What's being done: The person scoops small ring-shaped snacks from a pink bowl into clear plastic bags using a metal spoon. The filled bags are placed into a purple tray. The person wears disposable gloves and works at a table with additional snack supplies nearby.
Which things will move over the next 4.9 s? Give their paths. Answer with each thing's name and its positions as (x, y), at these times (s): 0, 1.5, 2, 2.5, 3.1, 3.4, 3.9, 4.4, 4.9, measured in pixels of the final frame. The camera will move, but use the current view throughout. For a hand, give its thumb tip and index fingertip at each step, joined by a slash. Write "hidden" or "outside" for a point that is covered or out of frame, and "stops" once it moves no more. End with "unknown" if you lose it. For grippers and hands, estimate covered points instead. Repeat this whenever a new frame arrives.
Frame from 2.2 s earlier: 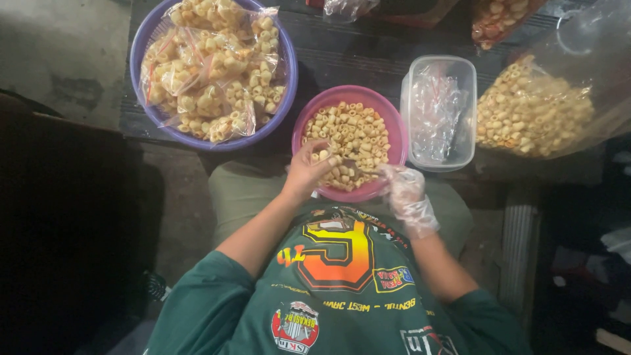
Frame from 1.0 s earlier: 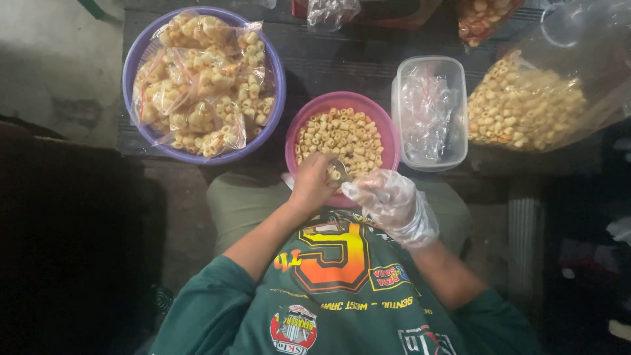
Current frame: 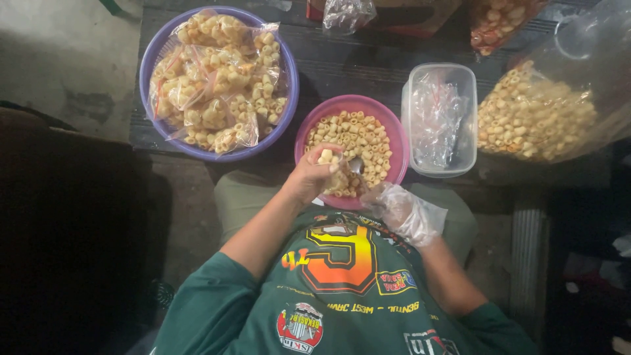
metal spoon: (362, 177) (362, 177) (362, 177) (362, 177) (348, 170) (355, 174) (360, 181) (352, 181) (376, 172)
small clear plastic bag: (333, 168) (353, 182) (352, 184) (345, 179) (321, 165) (317, 163) (318, 163) (318, 161) (329, 166)
left hand: (340, 172)/(341, 150) (355, 172)/(354, 171) (365, 208)/(366, 176) (355, 197)/(350, 162) (329, 179)/(320, 146) (328, 174)/(319, 147) (331, 174)/(320, 148) (331, 173)/(322, 145) (336, 175)/(326, 150)
right hand: (356, 202)/(355, 198) (358, 183)/(359, 180) (358, 180)/(362, 173) (375, 191)/(370, 191) (368, 187)/(359, 187) (370, 175)/(370, 173) (382, 180)/(380, 177) (376, 183)/(371, 179) (417, 175)/(407, 173)

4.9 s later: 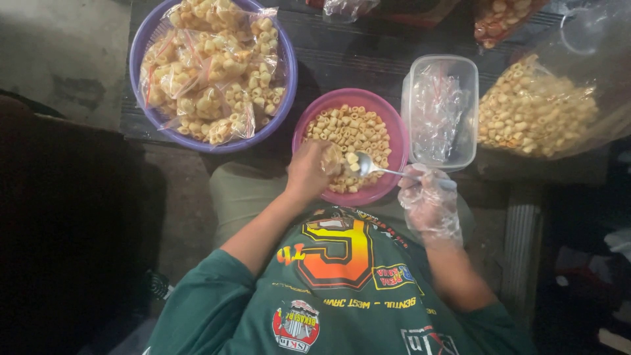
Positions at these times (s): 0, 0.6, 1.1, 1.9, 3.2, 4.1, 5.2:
metal spoon: (386, 171) (391, 175) (367, 187) stops
small clear plastic bag: (332, 161) (338, 161) (343, 174) (356, 181) (356, 188) (221, 18) hidden
left hand: (339, 170)/(330, 145) (345, 176)/(338, 146) (343, 159)/(344, 149) (357, 174)/(355, 167) (344, 176)/(339, 173) (248, 31)/(247, 37) (332, 184)/(334, 172)
right hand: (422, 172)/(412, 169) (408, 184)/(404, 183) (360, 186)/(359, 190) (365, 173)/(366, 170) (370, 175)/(373, 179) (384, 168)/(386, 166) (442, 119)/(441, 120)

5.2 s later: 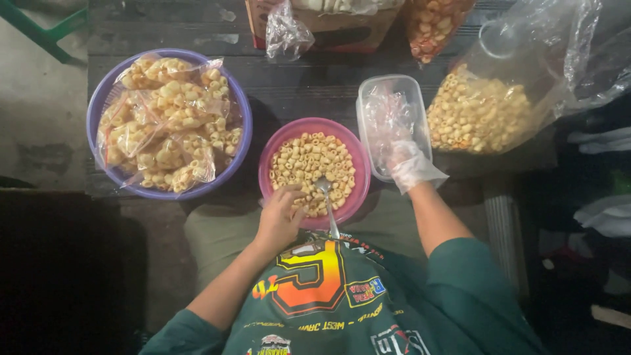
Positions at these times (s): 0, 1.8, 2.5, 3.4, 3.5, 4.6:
small clear plastic bag: hidden hidden (403, 152) (349, 183) (344, 189) (327, 195)
left hand: (305, 208)/(305, 197) (308, 211)/(308, 201) (308, 209)/(306, 199) (336, 198)/(325, 165) (334, 198)/(329, 168) (320, 184)/(322, 177)
right hand: (397, 131)/(397, 132) (398, 145)/(400, 147) (401, 150)/(400, 151) (365, 172)/(362, 175) (351, 177)/(350, 180) (349, 180)/(349, 176)

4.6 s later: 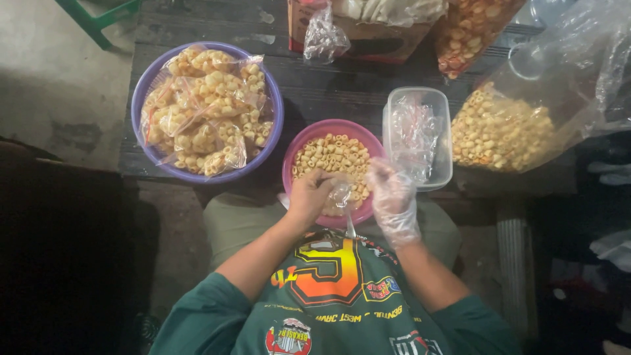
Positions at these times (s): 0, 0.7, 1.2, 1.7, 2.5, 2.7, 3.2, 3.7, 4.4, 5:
small clear plastic bag: (340, 195) (345, 196) (352, 192) (354, 193) (349, 200) (347, 202) (340, 197) (340, 197) (342, 201) (343, 207)
left hand: (334, 184)/(337, 177) (342, 198)/(336, 196) (350, 199)/(345, 187) (345, 195)/(344, 189) (339, 194)/(340, 192) (342, 195)/(339, 194) (330, 191)/(332, 192) (331, 188)/(331, 189) (333, 210)/(333, 203) (343, 207)/(346, 180)
right hand: (364, 182)/(365, 177) (347, 187)/(347, 188) (342, 194)/(342, 196) (343, 200)/(341, 194) (342, 194)/(342, 197) (342, 194)/(343, 193) (353, 197)/(350, 189) (343, 204)/(348, 199) (343, 197)/(345, 196) (345, 203)/(339, 198)

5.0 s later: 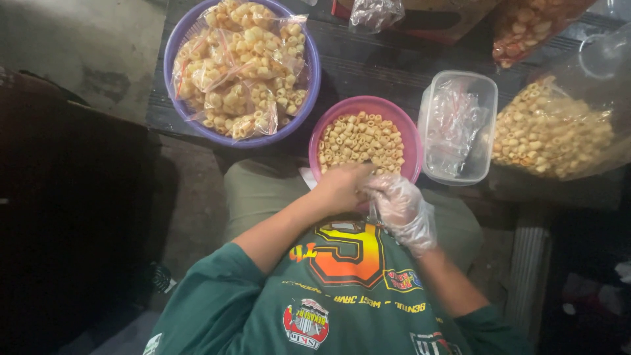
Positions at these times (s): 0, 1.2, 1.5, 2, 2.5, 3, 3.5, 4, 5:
metal spoon: (373, 205) (373, 205) (373, 205) (381, 175) (399, 162) (385, 180) (392, 182) (387, 182) (403, 182)
small clear plastic bag: (370, 192) (363, 185) (356, 174) (339, 171) (324, 177) (326, 172) (327, 168) (333, 164) (341, 161)
left hand: (369, 193)/(376, 165) (367, 194)/(362, 171) (363, 185)/(357, 158) (349, 181)/(339, 158) (338, 187)/(328, 167) (341, 180)/(329, 159) (342, 178)/(331, 154) (346, 175)/(334, 150) (352, 171)/(343, 148)
right hand: (372, 189)/(367, 183) (359, 207)/(363, 182) (392, 189)/(387, 181) (373, 186)/(373, 184) (404, 166)/(402, 168) (393, 172)/(393, 176) (410, 173)/(407, 176) (385, 185)/(385, 182) (422, 176)/(419, 176)

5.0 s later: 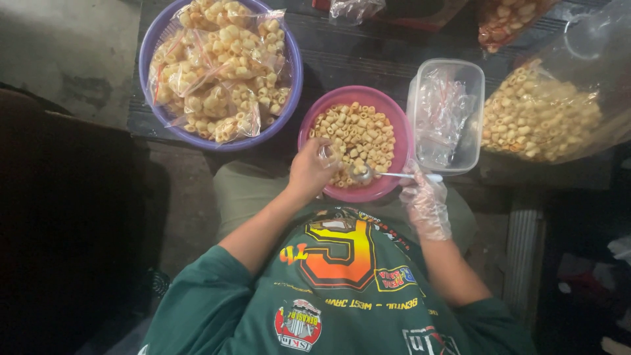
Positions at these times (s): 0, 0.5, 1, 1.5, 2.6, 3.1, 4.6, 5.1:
small clear plastic bag: (328, 155) (344, 164) (356, 175) (347, 163) (329, 154) (329, 152) (354, 167) (355, 171)
left hand: (340, 164)/(330, 141) (347, 173)/(346, 148) (359, 181)/(363, 157) (355, 178)/(350, 152) (343, 165)/(331, 138) (346, 165)/(333, 139) (358, 176)/(355, 154) (355, 175)/(355, 156)
right hand: (411, 166)/(409, 166) (422, 166)/(424, 167) (384, 171)/(392, 168) (399, 183)/(407, 177) (388, 162)/(389, 170) (410, 160)/(403, 167) (385, 180)/(390, 171) (397, 177)/(407, 174)

